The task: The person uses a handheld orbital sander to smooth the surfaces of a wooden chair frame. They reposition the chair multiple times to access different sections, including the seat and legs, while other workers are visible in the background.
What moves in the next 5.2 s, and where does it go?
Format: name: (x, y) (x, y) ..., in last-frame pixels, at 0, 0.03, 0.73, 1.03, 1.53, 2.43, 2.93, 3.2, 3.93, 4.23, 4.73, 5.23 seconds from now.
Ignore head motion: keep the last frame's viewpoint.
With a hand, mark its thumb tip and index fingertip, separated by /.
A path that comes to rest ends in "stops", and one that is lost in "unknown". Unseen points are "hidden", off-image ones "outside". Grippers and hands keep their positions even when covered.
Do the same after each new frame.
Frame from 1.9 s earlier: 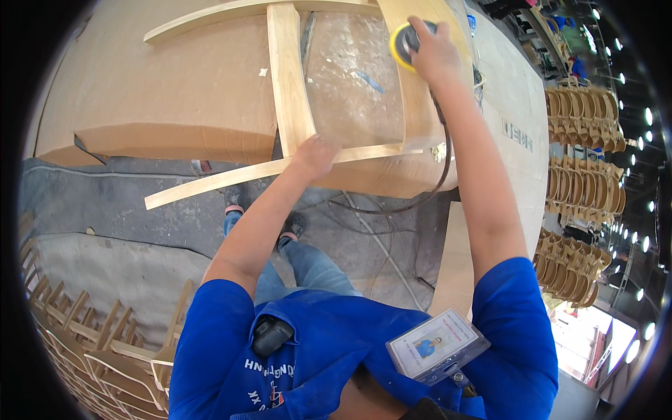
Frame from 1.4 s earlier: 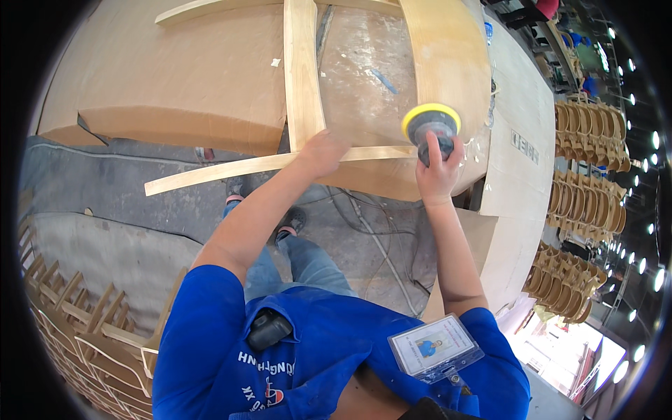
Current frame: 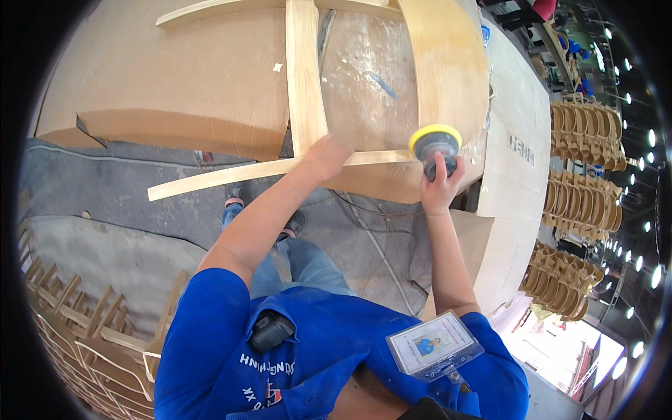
orbital sander with yellow pad: (436, 148) (436, 149) (422, 35) (430, 55) (424, 51) (429, 116) (430, 74) (423, 31) (432, 77) (428, 75) (430, 82) (427, 98)
left hand: (336, 165)/(344, 154) (337, 165)/(344, 154) (340, 156)/(345, 152) stops
right hand: (427, 166)/(435, 145) (427, 165)/(436, 144) (424, 40)/(423, 13) (432, 61)/(432, 31) (425, 57)/(425, 27) (426, 145)/(428, 117) (431, 92)/(431, 59) (426, 38)/(424, 11) (435, 93)/(432, 60) (433, 95)/(429, 61) (433, 103)/(429, 70) (430, 120)/(426, 87)

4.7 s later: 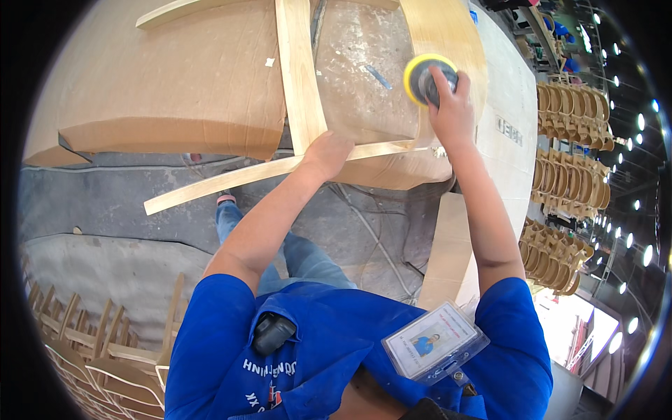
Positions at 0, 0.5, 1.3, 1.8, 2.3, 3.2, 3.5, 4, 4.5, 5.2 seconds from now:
orbital sander with yellow pad: (430, 80) (427, 96) (433, 92) (432, 72) (436, 155) (454, 136) (453, 145) (457, 131) (438, 85) (428, 130)
left hand: (341, 153)/(344, 150) (340, 151)/(345, 151) (335, 161)/(343, 147) (335, 159)/(341, 147) (333, 163)/(337, 150) (320, 161)/(327, 146) (320, 161)/(327, 145) (324, 163)/(331, 147) stops
right hand: (433, 101)/(430, 68) (429, 117)/(427, 86) (428, 111)/(434, 81) (436, 85)/(431, 53) (427, 174)/(437, 152) (431, 139)/(465, 143) (437, 149)/(467, 157) (439, 134)/(473, 136) (411, 81)/(432, 61) (410, 145)/(429, 121)

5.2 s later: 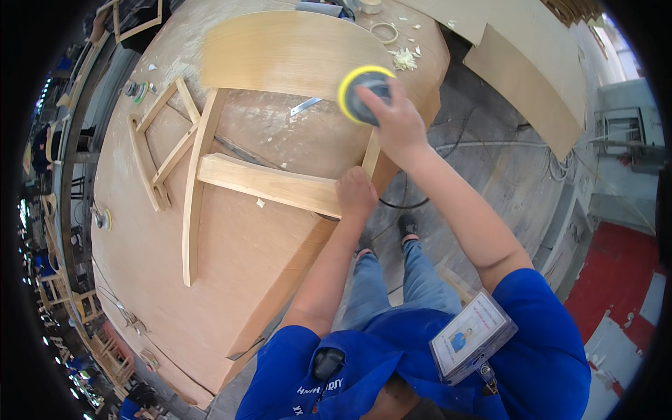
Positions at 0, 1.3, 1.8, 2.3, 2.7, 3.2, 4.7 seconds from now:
orbital sander with yellow pad: (368, 96) (299, 94) (349, 107) (345, 106) (383, 102) (399, 98) (379, 94)
left hand: (370, 185)/(360, 175) (383, 177)/(369, 161) (372, 182)/(364, 171) (374, 184)/(363, 169) (367, 187)/(357, 177) (365, 187)/(355, 175) (369, 186)/(360, 177)
right hand: (379, 118)/(356, 93) (308, 123)/(276, 104) (357, 126)/(330, 104) (345, 130)/(325, 106) (381, 123)/(395, 92) (393, 113)/(419, 87) (382, 117)/(378, 84)

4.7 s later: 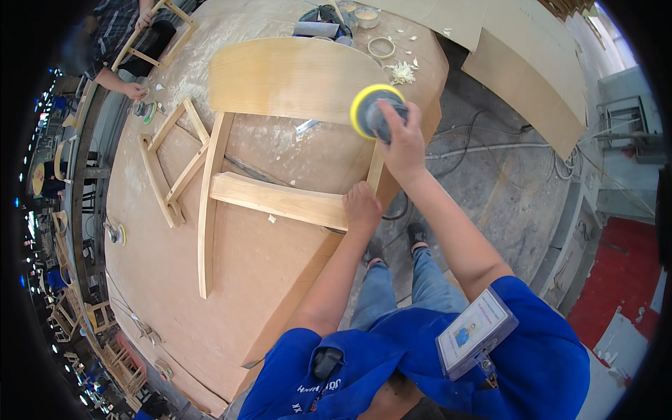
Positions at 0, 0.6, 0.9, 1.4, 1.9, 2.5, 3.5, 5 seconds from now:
orbital sander with yellow pad: (378, 112) (358, 96) (353, 69) (341, 81) (310, 73) (303, 108) (354, 116) (296, 79)
left hand: (375, 199)/(366, 190) (385, 203)/(369, 182) (386, 203)/(371, 180) (385, 204)/(374, 181) (385, 202)/(375, 181) (383, 204)/(374, 182) (377, 209)/(368, 185) (341, 179)/(321, 172)
right hand: (383, 134)/(376, 103) (364, 115)/(348, 80) (361, 90)/(355, 51) (350, 94)/(336, 57) (322, 90)/(298, 58) (320, 126)/(292, 102) (353, 140)/(347, 108) (315, 82)/(277, 89)

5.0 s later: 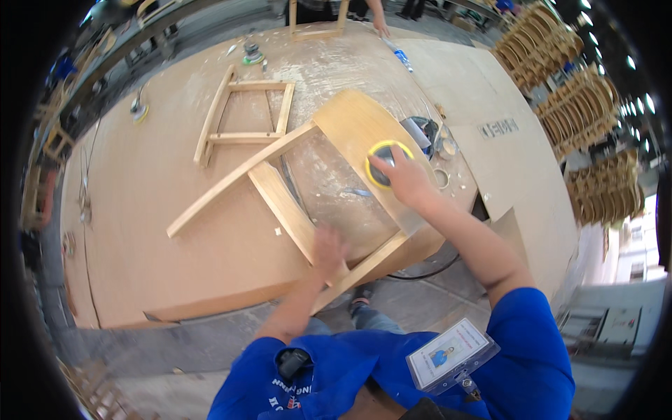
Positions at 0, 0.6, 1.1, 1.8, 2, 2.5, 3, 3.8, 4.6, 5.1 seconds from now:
orbital sander with yellow pad: (387, 164) (348, 122) (345, 107) (347, 119) (349, 125) (382, 164) (336, 102) (373, 152) (334, 97) (376, 142)
left hand: (344, 244)/(335, 228) (302, 212)/(288, 196) stops
right hand: (396, 176)/(372, 158) (355, 124)/(328, 114) (350, 111)/(324, 97) (350, 122)/(328, 107) (356, 131)/(333, 115) (398, 173)/(369, 164) (335, 103)/(318, 89) (386, 157)/(358, 148) (333, 99)/(314, 83) (389, 152)/(363, 134)

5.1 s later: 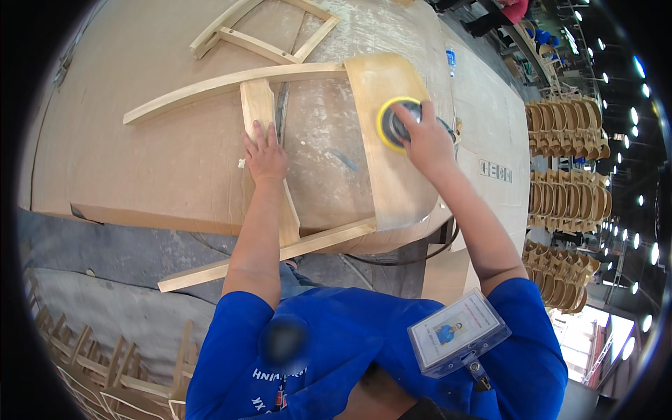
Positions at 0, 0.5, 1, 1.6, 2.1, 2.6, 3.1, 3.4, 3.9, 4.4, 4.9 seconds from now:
orbital sander with yellow pad: (401, 123) (403, 100) (393, 50) (408, 89) (415, 160) (398, 77) (378, 87) (397, 152) (395, 110) (402, 140) (408, 145)
left hand: (276, 147)/(270, 125) (277, 148)/(271, 126) (279, 149)/(273, 127) (276, 147)/(270, 125) (277, 146)/(271, 124) (279, 148)/(273, 126) (281, 150)/(273, 128) (286, 152)/(276, 128) (374, 95)/(370, 85) (403, 142)/(388, 118) (404, 150)/(408, 126)
right hand: (408, 139)/(394, 108) (410, 110)/(398, 78) (391, 53)/(380, 28) (412, 97)/(402, 65) (423, 182)/(406, 153) (402, 83)/(391, 55) (385, 92)/(369, 69) (399, 172)/(381, 142) (364, 114)/(379, 83) (379, 175)/(405, 146) (389, 191)/(393, 180)

